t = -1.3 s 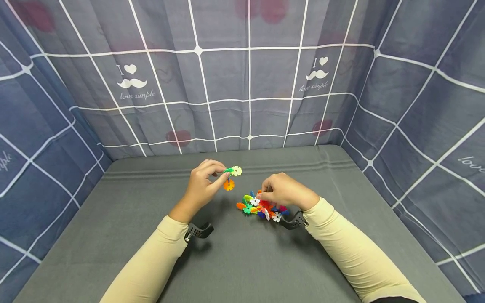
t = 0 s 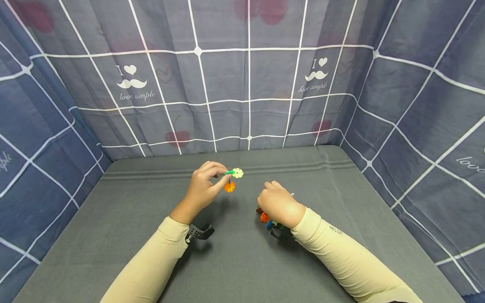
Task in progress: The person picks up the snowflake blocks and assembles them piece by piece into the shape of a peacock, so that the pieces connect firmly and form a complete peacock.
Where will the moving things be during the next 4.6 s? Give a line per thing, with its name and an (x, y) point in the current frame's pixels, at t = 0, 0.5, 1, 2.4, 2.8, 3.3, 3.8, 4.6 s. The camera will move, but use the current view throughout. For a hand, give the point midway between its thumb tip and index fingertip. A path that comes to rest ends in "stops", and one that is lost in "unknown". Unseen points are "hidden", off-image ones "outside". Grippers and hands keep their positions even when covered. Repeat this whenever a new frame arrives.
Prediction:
small white, green and orange snowflake block piece: (233, 178) (233, 179) (234, 183) (238, 195) (240, 194) (244, 197) (236, 190) (236, 184)
large multicolored snowflake block assembly: (268, 220) (264, 200) (259, 193) (254, 192) (254, 192) (256, 192) (241, 179) (235, 173)
left hand: (227, 177) (228, 179) (230, 184) (236, 192) (237, 193) (241, 198) (231, 193) (231, 188)
right hand: (268, 210) (268, 194) (261, 188) (255, 189) (255, 189) (255, 189) (261, 175) (252, 190)

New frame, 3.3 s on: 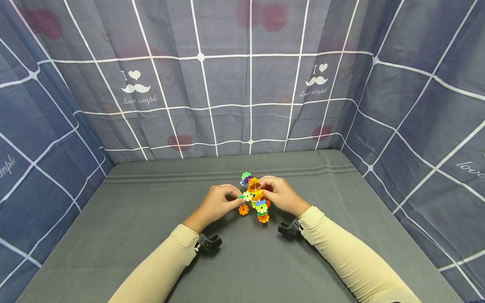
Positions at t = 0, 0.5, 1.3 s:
small white, green and orange snowflake block piece: (245, 201) (238, 193) (238, 187)
large multicolored snowflake block assembly: (257, 196) (242, 182) (236, 177)
left hand: (242, 202) (232, 197) (233, 192)
right hand: (257, 193) (262, 179) (253, 194)

